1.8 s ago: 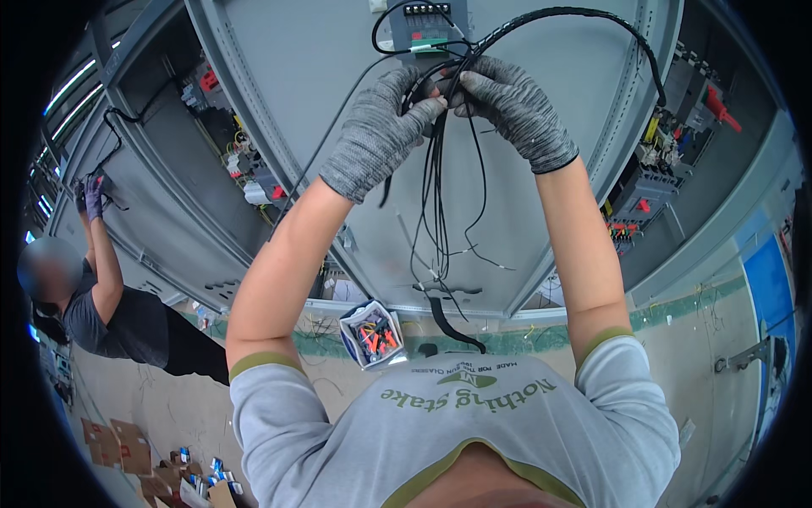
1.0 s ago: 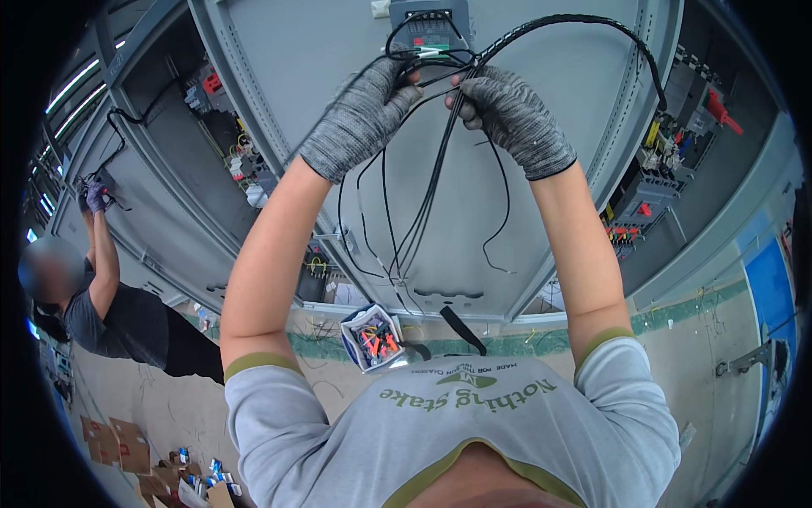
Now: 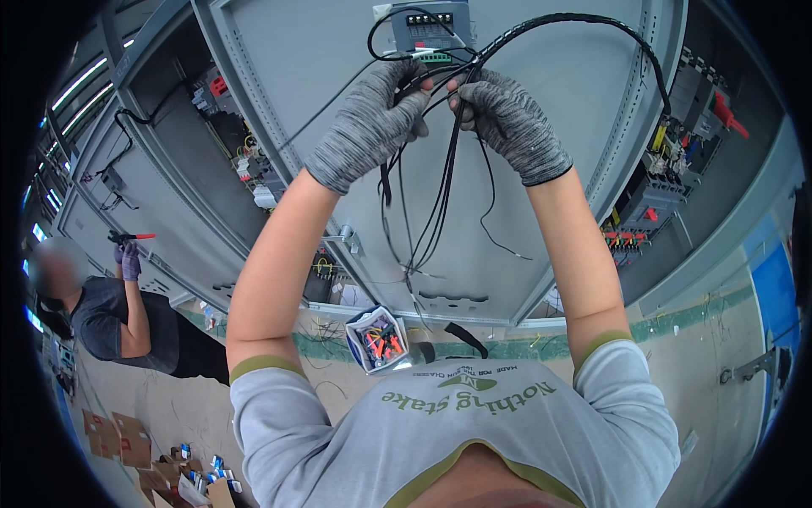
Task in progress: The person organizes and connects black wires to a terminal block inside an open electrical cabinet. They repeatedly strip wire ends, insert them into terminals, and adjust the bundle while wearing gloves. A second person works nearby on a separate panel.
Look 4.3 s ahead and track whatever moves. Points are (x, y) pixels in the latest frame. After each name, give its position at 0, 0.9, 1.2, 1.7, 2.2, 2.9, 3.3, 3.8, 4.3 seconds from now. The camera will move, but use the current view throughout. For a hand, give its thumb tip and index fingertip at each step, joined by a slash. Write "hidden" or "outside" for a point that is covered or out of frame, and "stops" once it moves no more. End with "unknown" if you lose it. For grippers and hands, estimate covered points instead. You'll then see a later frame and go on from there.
black spiral-wrapped wire bundle: (473, 69) (475, 67) (470, 61) (482, 60) (477, 60) (471, 58) (473, 60) (473, 55) outside
left hand: (428, 93)/(428, 84) (438, 68)/(427, 67) (425, 52)/(418, 63) (386, 61)/(391, 73) (352, 141)/(356, 128) (381, 99)/(390, 101) (442, 72)/(437, 67) (417, 23)/(399, 16) outside
right hand: (464, 90)/(450, 84) (458, 87)/(449, 65) (462, 73)/(443, 60) (473, 64)/(459, 86) (468, 65)/(455, 80) (460, 61)/(447, 78) (463, 64)/(443, 83) (458, 64)/(449, 78) outside/(423, 5)

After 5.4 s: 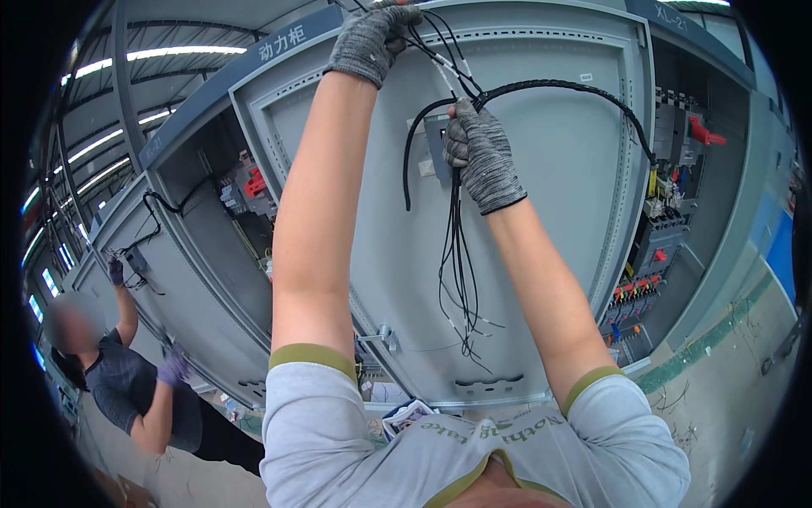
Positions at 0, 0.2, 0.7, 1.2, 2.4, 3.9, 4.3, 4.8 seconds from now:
black spiral-wrapped wire bundle: (478, 100) (479, 104) (482, 103) (494, 115) (498, 129) (475, 112) (470, 128) (466, 94)
left hand: (412, 10)/(402, 0) (423, 1)/outside (417, 4)/(410, 2) (432, 104)/(400, 70) (479, 131)/(480, 127) (463, 132)/(462, 120) (459, 136)/(455, 131) (459, 102)/(451, 92)
right hand: (457, 101)/(452, 114) (451, 105)/(454, 113) (469, 109)/(461, 122) (482, 122)/(469, 141) (491, 137)/(486, 139) (481, 121)/(470, 126) (472, 137)/(468, 157) (465, 126)/(455, 143)

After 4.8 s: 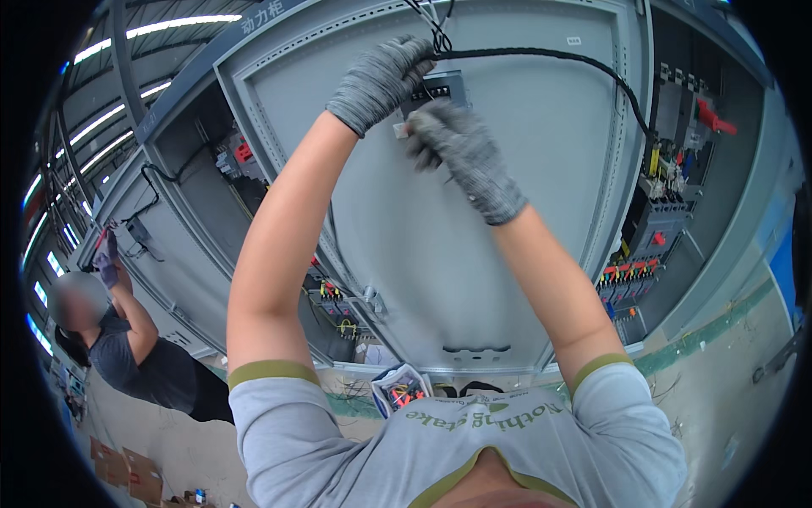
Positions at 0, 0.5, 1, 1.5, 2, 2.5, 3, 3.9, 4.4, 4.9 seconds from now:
left hand: (435, 63)/(428, 53) (428, 72)/(430, 63) (419, 73)/(425, 66) (420, 72)/(426, 65) (416, 74)/(427, 62) (419, 73)/(428, 63) stops
right hand: (433, 87)/(425, 104) (465, 65)/(464, 59) (507, 70)/(507, 58) (477, 66)/(478, 57) (450, 65)/(454, 59) (449, 65)/(456, 59) (442, 61)/(455, 51) (448, 56)/(453, 48) (442, 52)/(452, 46) (427, 44)/(440, 40)

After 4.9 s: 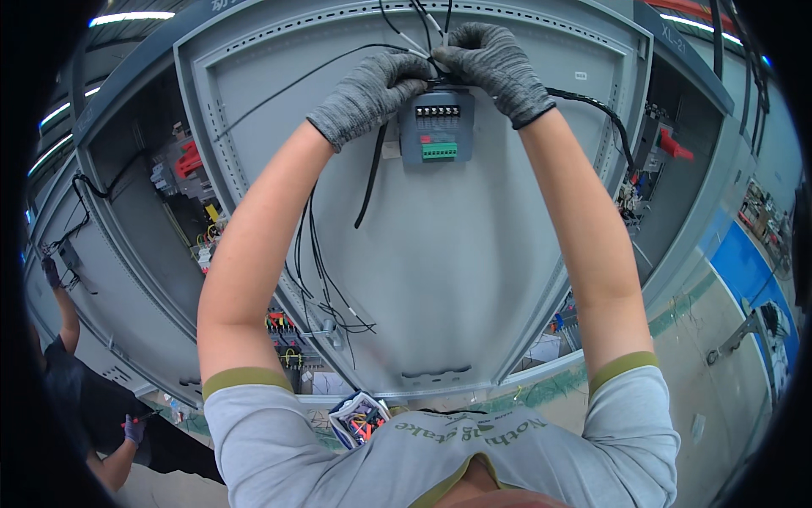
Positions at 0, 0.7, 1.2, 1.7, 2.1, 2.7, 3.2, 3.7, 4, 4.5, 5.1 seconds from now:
black spiral-wrapped wire bundle: (443, 81) (443, 86) (444, 84) (432, 80) (438, 84) (455, 70) (448, 96) (448, 95) (448, 98) (454, 95) (447, 72)
left hand: (424, 87)/(428, 75) (422, 88)/(429, 77) (424, 88)/(426, 77) (411, 85)/(415, 75) (412, 89)/(419, 80) (426, 76)/(429, 64) (429, 101)/(427, 84) (435, 101)/(428, 94) (421, 114)/(421, 98) (418, 118)/(416, 102) (428, 79)/(424, 72)
right hand: (433, 55)/(443, 54) (453, 78)/(459, 66) (457, 82)/(461, 75) (442, 82)/(448, 74) (508, 92)/(509, 84) (475, 88)/(479, 79) (441, 107)/(429, 112) (431, 107)/(417, 114) (432, 114)/(419, 118) (429, 111)/(423, 107) (420, 92)/(414, 94)

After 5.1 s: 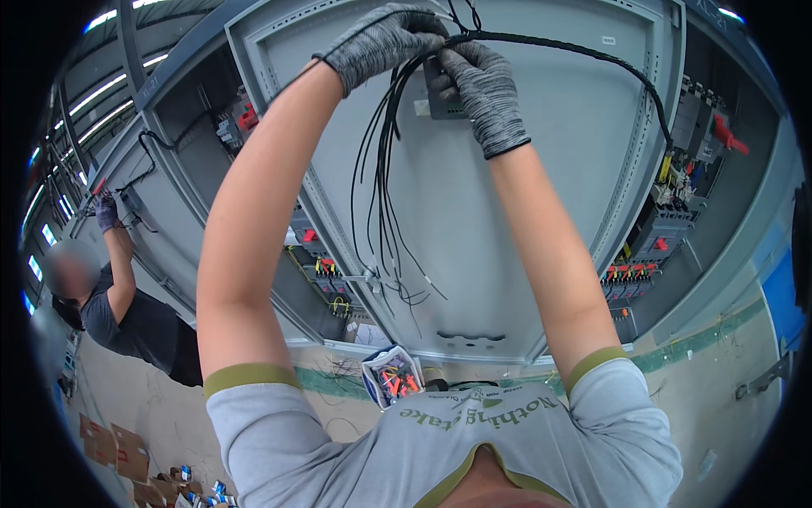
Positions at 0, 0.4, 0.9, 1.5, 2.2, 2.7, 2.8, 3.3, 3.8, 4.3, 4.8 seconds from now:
black spiral-wrapped wire bundle: (467, 37) (469, 46) (474, 53) (471, 51) (471, 48) (473, 47) (473, 48) (474, 45) (475, 74) (474, 72) (469, 77)
left hand: (446, 43)/(445, 37) (443, 50)/(442, 40) (453, 50)/(456, 38) (451, 44)/(449, 35) (464, 38)/(453, 36) (468, 43)/(450, 31) (466, 44)/(450, 32) (454, 45)/(449, 37) (456, 79)/(445, 59) (452, 70)/(444, 60) (413, 109)/(401, 96)
right hand: (444, 55)/(441, 58) (496, 48)/(498, 40) (495, 49)/(492, 45) (491, 48)/(489, 45) (483, 47)/(486, 42) (484, 46)/(486, 43) (483, 46)/(486, 43) (484, 73)/(486, 62) (461, 91)/(449, 80) (463, 86)/(456, 84) (471, 86)/(456, 84)

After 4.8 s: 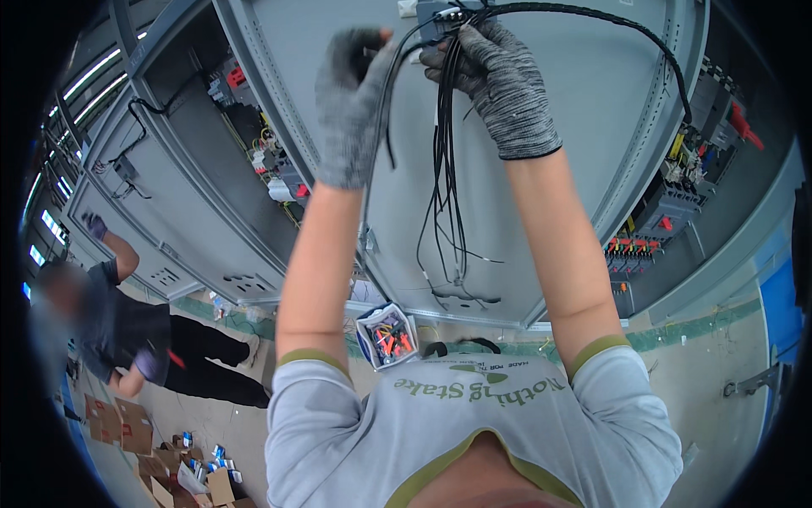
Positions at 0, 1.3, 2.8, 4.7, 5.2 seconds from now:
black spiral-wrapped wire bundle: (469, 20) (472, 31) (487, 47) (486, 189) (465, 133)
left hand: (403, 51)/(392, 39) (427, 49)/(430, 31) (441, 56)/(466, 42) (430, 298)/(429, 288) (445, 216)/(446, 198)
right hand: (471, 30)/(455, 28) (468, 44)/(459, 42) (484, 63)/(468, 61) unknown

